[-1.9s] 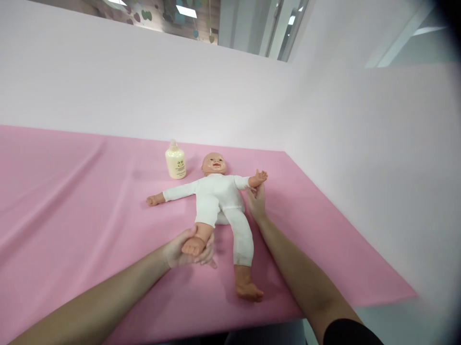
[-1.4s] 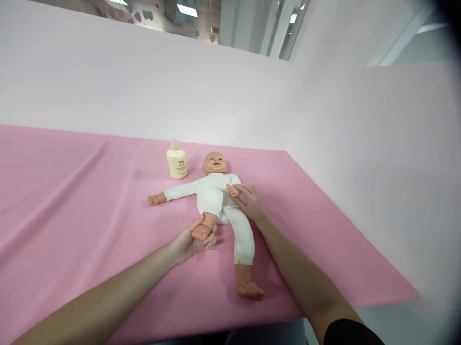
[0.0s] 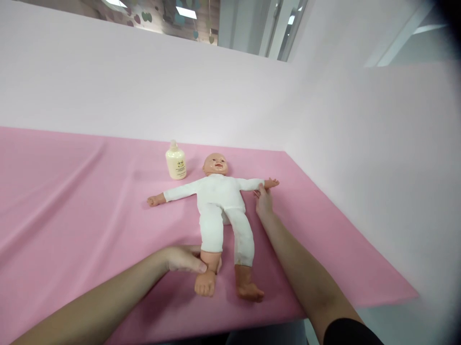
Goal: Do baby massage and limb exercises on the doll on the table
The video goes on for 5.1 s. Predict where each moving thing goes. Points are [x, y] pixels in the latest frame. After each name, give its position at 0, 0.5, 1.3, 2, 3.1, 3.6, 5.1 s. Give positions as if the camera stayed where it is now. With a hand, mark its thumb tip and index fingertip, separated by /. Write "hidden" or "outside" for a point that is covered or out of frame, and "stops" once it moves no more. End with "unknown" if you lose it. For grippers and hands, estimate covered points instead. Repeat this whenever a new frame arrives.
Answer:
left hand: [205, 269]/[217, 270] [202, 217]/[206, 235] [209, 264]/[217, 268] [200, 222]/[206, 245] [204, 231]/[211, 252] [208, 274]/[215, 271] [203, 217]/[208, 231]
right hand: [261, 183]/[268, 177] [235, 196]/[235, 186] [262, 183]/[269, 175] [255, 184]/[261, 172] [261, 181]/[266, 173] [265, 183]/[270, 179] [233, 198]/[226, 189]

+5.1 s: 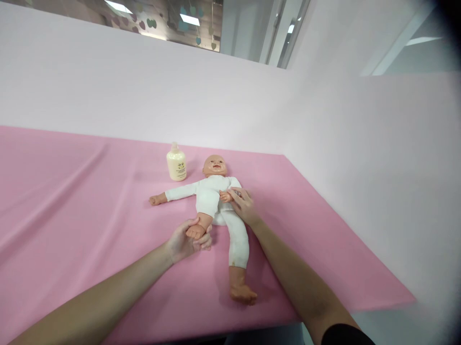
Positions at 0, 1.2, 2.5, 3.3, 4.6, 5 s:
left hand: [202, 218]/[206, 232] [200, 284]/[213, 276] [203, 219]/[208, 236] [202, 227]/[208, 245] [194, 211]/[195, 228] [199, 213]/[199, 230]
right hand: [232, 200]/[226, 191] [262, 187]/[267, 183] [235, 198]/[235, 187] [243, 192]/[247, 180] [240, 193]/[245, 182] [232, 199]/[233, 189]

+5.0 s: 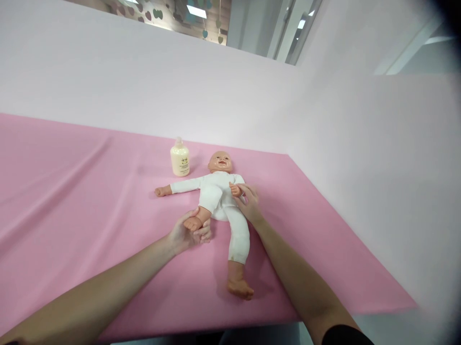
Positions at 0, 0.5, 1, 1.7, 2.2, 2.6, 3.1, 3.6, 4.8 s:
left hand: [201, 208]/[201, 225] [203, 208]/[202, 226] [201, 216]/[206, 236] [195, 297]/[214, 286] [183, 261]/[197, 257] [197, 208]/[196, 226] [205, 212]/[206, 230] [206, 266]/[212, 267] [206, 213]/[207, 228]
right hand: [235, 196]/[236, 186] [233, 197]/[230, 188] [244, 189]/[250, 179] [269, 184]/[271, 181] [265, 183]/[268, 178] [243, 191]/[247, 180] [233, 197]/[231, 187] [266, 183]/[269, 178] [232, 198]/[230, 188]

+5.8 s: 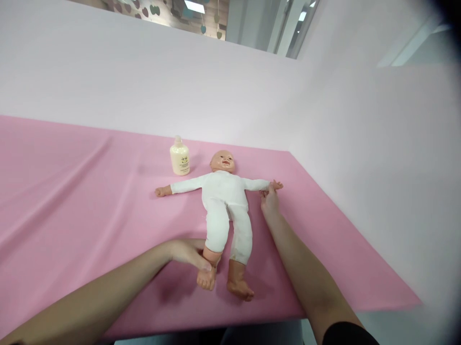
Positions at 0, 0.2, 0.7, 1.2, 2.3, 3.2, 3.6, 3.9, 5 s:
left hand: [211, 271]/[216, 272] [208, 270]/[215, 270] [200, 210]/[203, 233] [206, 207]/[210, 229] [206, 286]/[213, 286] [203, 208]/[205, 226] [204, 224]/[210, 243] [207, 260]/[214, 263] [201, 209]/[204, 229]
right hand: [271, 183]/[274, 179] [271, 182]/[273, 179] [247, 188]/[252, 177] [234, 196]/[232, 186] [268, 182]/[272, 178] [235, 194]/[233, 185] [243, 188]/[246, 177] [263, 181]/[268, 173] [251, 184]/[257, 174]

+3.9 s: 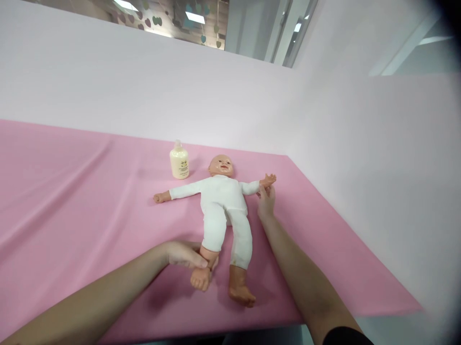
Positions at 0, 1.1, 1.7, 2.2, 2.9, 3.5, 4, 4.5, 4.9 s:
left hand: [205, 265]/[212, 268] [200, 213]/[202, 233] [204, 216]/[207, 236] [207, 267]/[213, 270] [197, 217]/[201, 240] [205, 212]/[207, 231] [205, 242]/[211, 261] [208, 272]/[213, 273] [197, 221]/[201, 245]
right hand: [262, 185]/[266, 177] [250, 188]/[256, 178] [236, 197]/[236, 187] [262, 185]/[267, 179] [252, 188]/[258, 177] [234, 199]/[231, 190] [248, 189]/[253, 178] [264, 187]/[268, 182] [255, 187]/[262, 177]

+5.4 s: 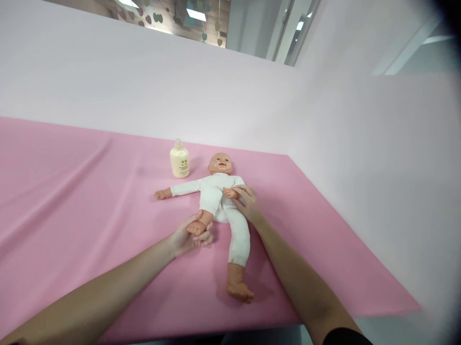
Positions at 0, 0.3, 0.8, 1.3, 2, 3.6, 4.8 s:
left hand: [203, 210]/[206, 230] [203, 216]/[206, 239] [203, 266]/[210, 270] [199, 256]/[208, 266] [199, 210]/[199, 228] [201, 229]/[206, 250] [204, 267]/[212, 268]
right hand: [234, 198]/[231, 189] [237, 196]/[238, 185] [262, 185]/[267, 179] [264, 186]/[267, 181] [236, 196]/[237, 186] [257, 185]/[262, 177] [266, 185]/[271, 180]

